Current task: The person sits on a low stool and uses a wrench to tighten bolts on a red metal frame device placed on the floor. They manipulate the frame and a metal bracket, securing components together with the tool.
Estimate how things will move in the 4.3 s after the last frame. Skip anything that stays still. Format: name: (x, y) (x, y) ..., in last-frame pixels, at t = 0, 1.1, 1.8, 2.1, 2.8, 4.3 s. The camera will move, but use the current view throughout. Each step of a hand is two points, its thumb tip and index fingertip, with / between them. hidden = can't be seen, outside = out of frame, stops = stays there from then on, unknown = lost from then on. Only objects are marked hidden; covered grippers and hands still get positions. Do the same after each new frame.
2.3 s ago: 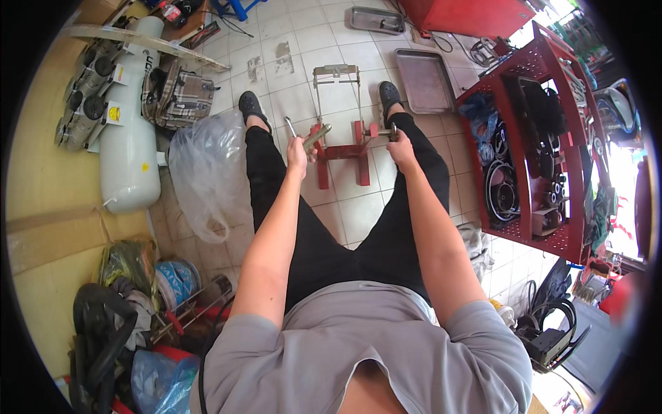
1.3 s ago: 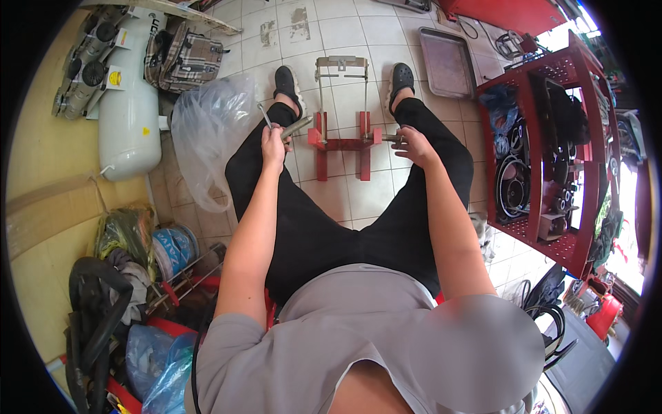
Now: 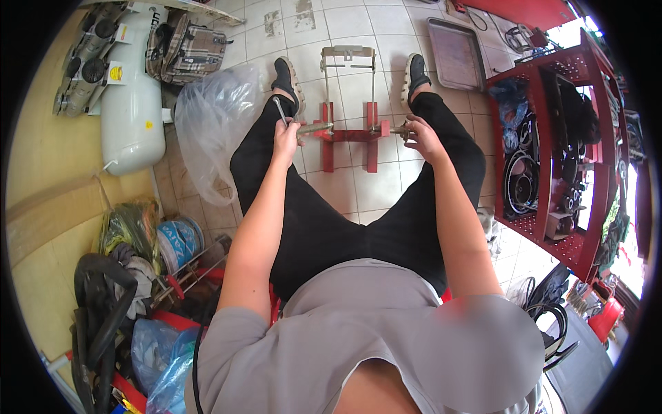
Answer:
right hand: (409, 119)/(405, 121) (406, 125)/(405, 134) (404, 130)/(406, 138) (405, 121)/(404, 135) (410, 114)/(410, 129) (413, 108)/(409, 113)

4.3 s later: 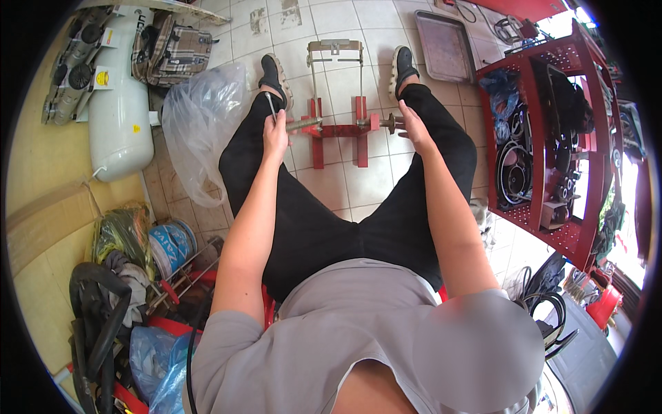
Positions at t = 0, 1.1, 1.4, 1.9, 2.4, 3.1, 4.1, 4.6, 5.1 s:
threaded metal spindle with disc: (385, 123) (383, 123) (382, 123) (380, 124) (378, 125) (376, 124) stops
right hand: (401, 101)/(398, 106) (399, 101)/(394, 107) (399, 101)/(397, 107) (397, 105)/(393, 118) (394, 104)/(393, 114) (393, 104)/(389, 116) (392, 104)/(385, 116) (390, 106)/(386, 121) (392, 101)/(390, 107)

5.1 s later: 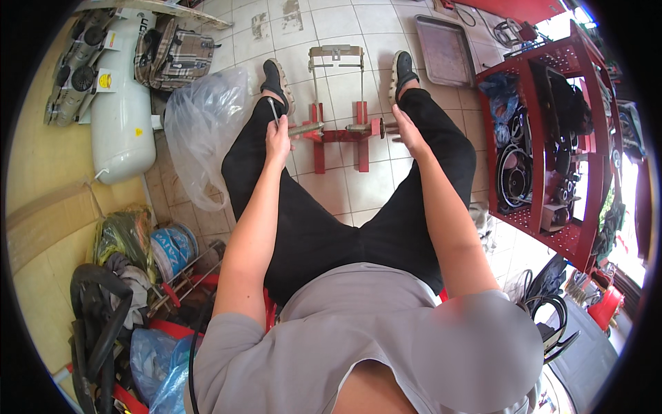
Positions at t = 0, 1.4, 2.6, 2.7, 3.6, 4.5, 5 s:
threaded metal spindle with disc: (372, 127) (366, 127) (364, 128) (363, 128) (363, 128) (360, 127) (358, 129)
right hand: (394, 106)/(392, 111) (385, 114)/(385, 125) (380, 127)/(376, 122) (380, 125)/(375, 126) (379, 120)/(375, 134) (378, 136)/(379, 123) (379, 130)/(379, 124)

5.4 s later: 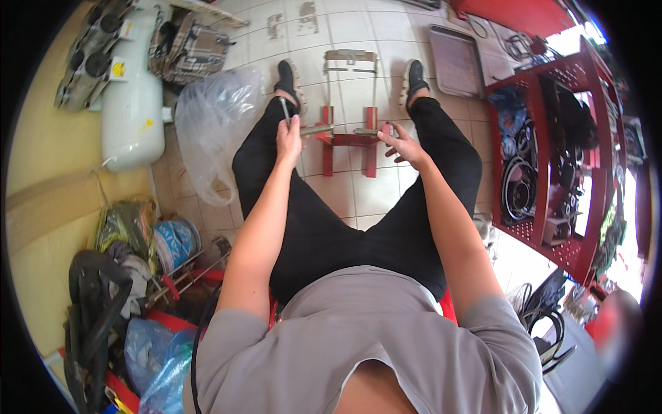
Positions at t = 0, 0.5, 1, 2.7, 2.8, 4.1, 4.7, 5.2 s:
red metal truing stand: (350, 140) (357, 141) (362, 142) (379, 130) (379, 130) (369, 133) stops
silver wrench: (286, 112) (273, 116) (294, 120) (292, 101) (294, 100) (288, 107) (284, 95) (379, 139)
threaded metal spindle with disc: (316, 129) (304, 127) (319, 143) (323, 117) stops
threaded metal spindle with disc: (368, 131) (398, 126) stops
left hand: (295, 115)/(297, 121) (283, 120)/(285, 125) (301, 129)/(299, 133) (317, 104)/(306, 107) (318, 104)/(307, 108) (309, 104)/(299, 109) (292, 99)/(304, 110) (307, 105)/(307, 115)
right hand: (380, 134)/(390, 127) (389, 132)/(397, 122) (392, 117)/(400, 114) (339, 116)/(340, 119) (339, 116)/(340, 120) (394, 120)/(393, 128) (389, 125)/(392, 126) (379, 157)/(377, 157)

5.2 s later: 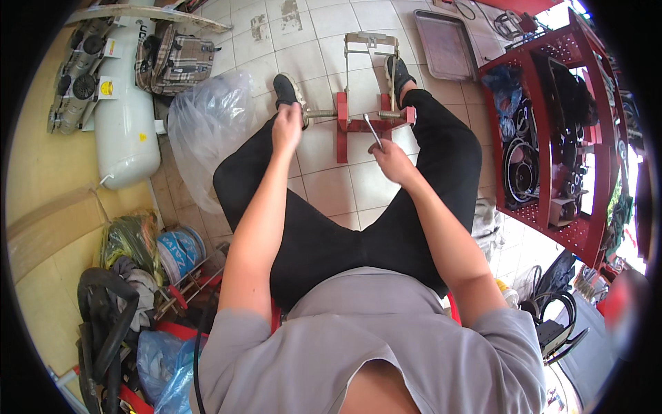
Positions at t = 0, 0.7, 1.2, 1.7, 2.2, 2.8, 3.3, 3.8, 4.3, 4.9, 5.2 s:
silver wrench: (372, 131) (363, 131) (366, 129) (365, 126) (424, 57) (406, 53) (408, 55) (406, 53) (406, 61) (404, 62) (413, 54)
left hand: (297, 104)/(299, 114) (278, 98)/(294, 97) (304, 100)/(312, 113) (283, 93)/(308, 96) (333, 64)/(331, 62) (349, 53)/(349, 58) (348, 54)/(345, 60) (348, 48)/(345, 68) (350, 51)/(348, 68) (350, 52)/(350, 64) (367, 50)/(354, 32)
right hand: (374, 150)/(372, 150) (365, 143)/(365, 139) (368, 140)/(368, 137) (368, 139)/(369, 137) (412, 67)/(413, 65) (401, 64)/(401, 64) (403, 61)/(402, 65) (403, 57)/(400, 71) (402, 58)/(401, 73) (402, 57)/(400, 75) (414, 54)/(408, 70)

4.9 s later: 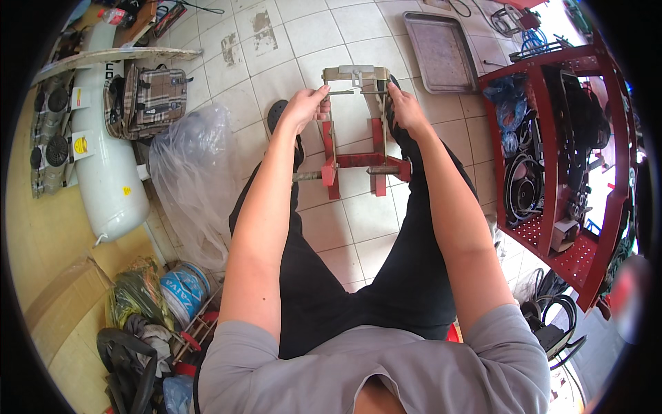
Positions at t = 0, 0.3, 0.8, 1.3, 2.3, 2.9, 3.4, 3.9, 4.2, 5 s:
silver wrench: (394, 88) (405, 79) (395, 82) (422, 94) (366, 182) (362, 184) (355, 200) (429, 145) (415, 145) (411, 147)
left hand: (328, 86)/(331, 98) (348, 85)/(330, 62) (364, 75)/(359, 65) (291, 138)/(286, 156) (260, 143)/(272, 135) (236, 151)/(264, 142) (246, 149)/(273, 140) (253, 144)/(272, 134) (240, 147)/(267, 136) (256, 139)/(281, 136)
right hand: (392, 84)/(390, 103) (405, 80)/(399, 98) (399, 82)/(396, 97) (418, 104)/(410, 118) (372, 195)/(376, 194) (367, 195)/(371, 192) (361, 211)/(368, 207) (419, 155)/(418, 157) (409, 156)/(412, 155) (405, 157)/(412, 152)

